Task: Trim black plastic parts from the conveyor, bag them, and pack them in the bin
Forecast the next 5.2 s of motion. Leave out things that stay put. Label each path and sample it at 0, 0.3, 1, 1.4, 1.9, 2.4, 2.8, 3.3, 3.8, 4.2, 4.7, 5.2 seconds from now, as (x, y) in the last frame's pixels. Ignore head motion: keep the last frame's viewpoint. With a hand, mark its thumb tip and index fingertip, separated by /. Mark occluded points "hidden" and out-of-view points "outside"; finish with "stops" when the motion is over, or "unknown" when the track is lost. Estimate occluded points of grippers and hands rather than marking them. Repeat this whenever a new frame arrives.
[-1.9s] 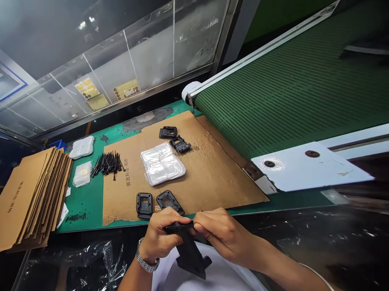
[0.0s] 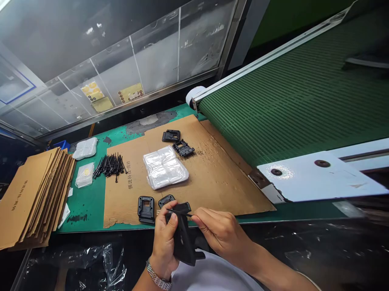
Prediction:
black plastic part: (183, 234) (179, 230) (175, 244) (170, 226) (181, 222) (200, 193) (200, 196) (200, 196) (200, 196) (200, 196) (200, 196) (208, 204)
thin black trimming tool: (190, 215) (197, 228) (193, 199) (222, 181) (223, 186) stops
clear plastic bag: hidden hidden hidden hidden hidden hidden hidden (158, 169) (164, 174) (188, 171) (183, 187) (180, 191)
left hand: (176, 212)/(175, 203) (174, 209)/(172, 201) (174, 216)/(180, 209) (176, 214)/(186, 208) (186, 211)/(201, 216) (162, 193)/(162, 192) (152, 183)/(152, 178) (156, 168)/(156, 164) (157, 166)/(158, 168) (177, 181)/(176, 182) (176, 186)/(170, 190) (169, 189)/(175, 183)
right hand: (193, 216)/(199, 230) (199, 245)/(212, 260) (201, 201)/(206, 214) (225, 186)/(224, 188) (189, 202)/(183, 203) (207, 205)/(199, 208) (161, 180)/(161, 179) (155, 161)/(156, 165) (165, 173)/(172, 181) (176, 183)/(182, 189) (190, 177)/(192, 182) (187, 191)/(181, 186)

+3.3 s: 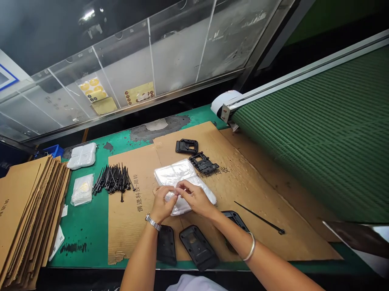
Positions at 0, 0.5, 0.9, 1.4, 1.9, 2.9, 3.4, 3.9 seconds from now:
black plastic part: (236, 224) (236, 224) (236, 224) (236, 224) (248, 240) (277, 281) (259, 258) (284, 267)
clear plastic bag: (181, 199) (198, 216) (242, 221) (229, 240) (219, 239) (250, 249) (266, 262) outside
left hand: (177, 196)/(177, 191) (186, 202)/(186, 203) (228, 237)/(221, 234) (218, 236)/(206, 237) (199, 230)/(207, 222) (239, 260)/(243, 253) (290, 290)/(290, 284) outside
right hand: (177, 188)/(176, 191) (205, 220)/(210, 227) (226, 240)/(232, 246) (246, 231)/(242, 231) (233, 242)/(221, 232) outside outside/(293, 263) outside/(302, 282)

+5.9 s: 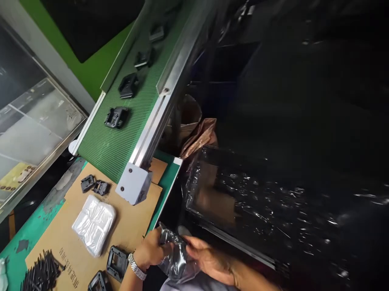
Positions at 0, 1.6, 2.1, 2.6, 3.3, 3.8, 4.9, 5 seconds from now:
thin black trimming tool: (136, 197) (136, 197) (136, 197) (131, 198) (123, 250) (124, 239) (132, 280) (129, 266)
black plastic part: (117, 117) (117, 117) (95, 156) (88, 271) (98, 268) (102, 280) outside outside

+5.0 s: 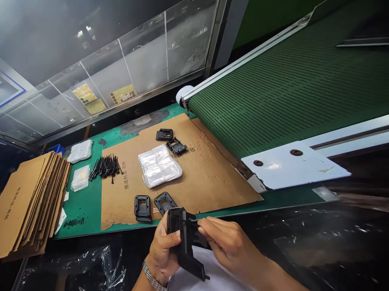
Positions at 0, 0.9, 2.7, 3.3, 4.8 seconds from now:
thin black trimming tool: (194, 224) (195, 246) hidden (184, 195) (216, 181)
black plastic part: (185, 242) (198, 272) (178, 231) (167, 239) (194, 189)
left hand: (184, 233)/(181, 214) (182, 255)/(191, 237) (169, 207)/(170, 202) (169, 213)/(184, 206) (150, 186)/(148, 185)
right hand: (200, 228)/(206, 245) (204, 250)/(215, 270) (204, 243)/(211, 259) (193, 197)/(196, 209) (170, 174)/(169, 177)

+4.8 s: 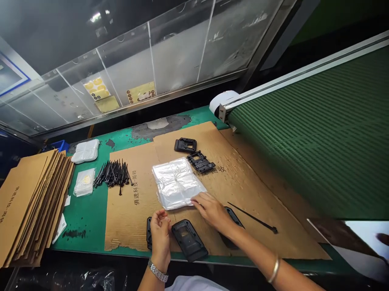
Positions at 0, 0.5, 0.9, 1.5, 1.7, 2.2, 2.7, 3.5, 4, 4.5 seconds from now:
black plastic part: (232, 225) (232, 225) (232, 225) (232, 225) (232, 225) (232, 225) (228, 227) (250, 252) (232, 238) (244, 251)
clear plastic bag: hidden (172, 193) (177, 193) (209, 226) (220, 213) (221, 235) (197, 212) (231, 231) (243, 242) outside
left hand: (170, 216)/(166, 211) (163, 204)/(162, 197) (174, 192)/(168, 176) (185, 205)/(180, 194) (215, 233)/(206, 226) (204, 224)/(197, 228) (184, 219)/(189, 211) (224, 248)/(229, 236) (276, 275)/(278, 270) outside
right hand: (193, 201)/(191, 203) (170, 194)/(170, 199) (169, 178)/(172, 186) (211, 224)/(218, 232) (217, 238)/(223, 244) (233, 229)/(232, 230) (229, 238)/(224, 222) (278, 275)/(277, 271) (276, 269)/(268, 240) (301, 288)/(277, 264)

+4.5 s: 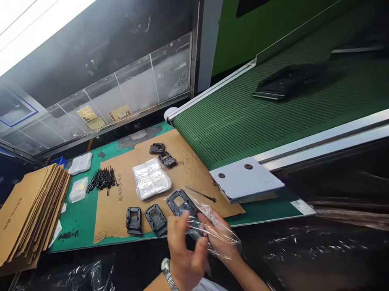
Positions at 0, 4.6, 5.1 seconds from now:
black plastic part: (167, 160) (170, 201) (162, 220)
left hand: (200, 235)/(185, 212) (166, 223)/(168, 217) (151, 216)/(155, 211)
right hand: (196, 212)/(195, 209) (176, 193)/(171, 198) (194, 198)/(193, 196)

